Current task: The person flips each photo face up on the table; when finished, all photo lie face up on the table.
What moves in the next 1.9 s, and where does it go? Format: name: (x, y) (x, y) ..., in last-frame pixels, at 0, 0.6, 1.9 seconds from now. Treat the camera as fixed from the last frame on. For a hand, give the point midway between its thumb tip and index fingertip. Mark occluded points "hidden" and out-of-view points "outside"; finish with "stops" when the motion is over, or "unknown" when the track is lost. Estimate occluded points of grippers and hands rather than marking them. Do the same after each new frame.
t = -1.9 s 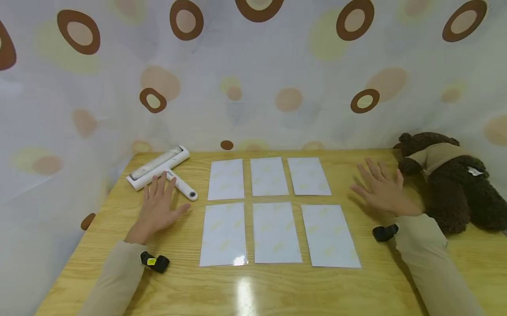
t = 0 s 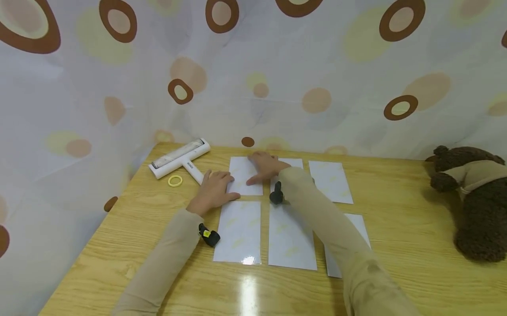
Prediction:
left hand: (244, 186) (245, 186) (253, 168)
right hand: (253, 168) (253, 167) (253, 151)

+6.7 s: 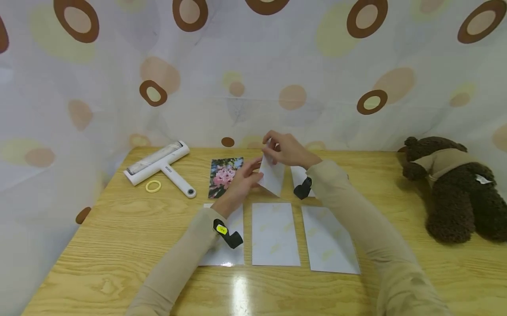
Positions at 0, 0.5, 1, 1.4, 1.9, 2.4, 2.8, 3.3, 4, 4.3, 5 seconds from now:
sunset reeds photo: (302, 179) (302, 179) (302, 179) (302, 179) (302, 179) (302, 179) (302, 179) (302, 179) (322, 171) (318, 173) (317, 175)
left hand: (268, 165) (274, 170) (274, 183) (271, 187) (269, 187) (268, 183) (287, 177) (311, 186) (308, 170) (311, 167) (319, 164)
right hand: (268, 149) (277, 149) (285, 157) (285, 164) (282, 164) (288, 164) (307, 162) (319, 164) (323, 161) (320, 157) (322, 152)

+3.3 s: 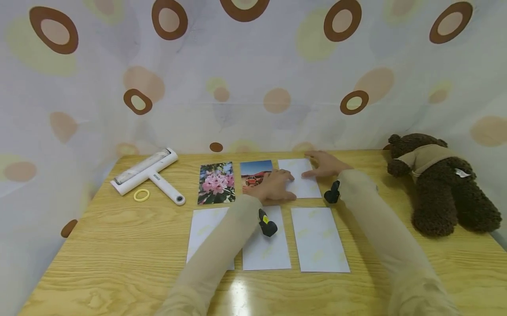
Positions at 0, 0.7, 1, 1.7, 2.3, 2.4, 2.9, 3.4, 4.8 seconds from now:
left hand: (300, 187) (296, 171) (299, 168) (305, 165) (310, 182) (309, 184) (305, 189) (304, 188) (235, 219)
right hand: (308, 164) (311, 162) (308, 158) (308, 152) (314, 164) (316, 166) (317, 174) (316, 177) (252, 199)

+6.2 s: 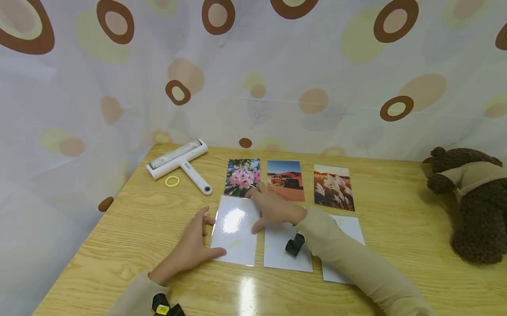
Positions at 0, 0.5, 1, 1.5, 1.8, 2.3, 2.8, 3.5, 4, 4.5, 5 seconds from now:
left hand: (227, 225) (228, 216) (229, 216) (240, 230) (240, 233) (237, 235) (233, 226) (263, 225) (282, 236) (279, 231) (282, 211)
right hand: (253, 211) (245, 209) (236, 210) (247, 212) (250, 220) (254, 225) (254, 221) (295, 214) (299, 218) (298, 220) (295, 213)

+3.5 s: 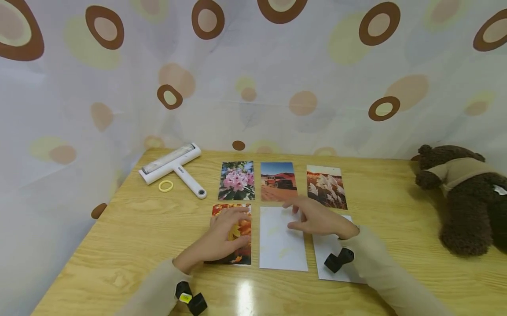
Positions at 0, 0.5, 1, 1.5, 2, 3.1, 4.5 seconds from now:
left hand: (258, 226) (276, 236) (274, 231) (276, 212) (282, 213) (290, 233) (279, 237)

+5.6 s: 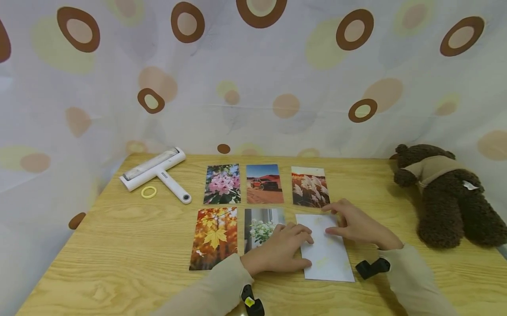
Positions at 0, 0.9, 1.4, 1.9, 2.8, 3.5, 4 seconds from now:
left hand: (316, 249) (309, 232) (314, 220) (327, 232) (326, 247) (314, 242) unknown
right hand: (326, 219) (328, 221) (322, 210) (326, 207) (333, 215) (330, 223) (326, 224)

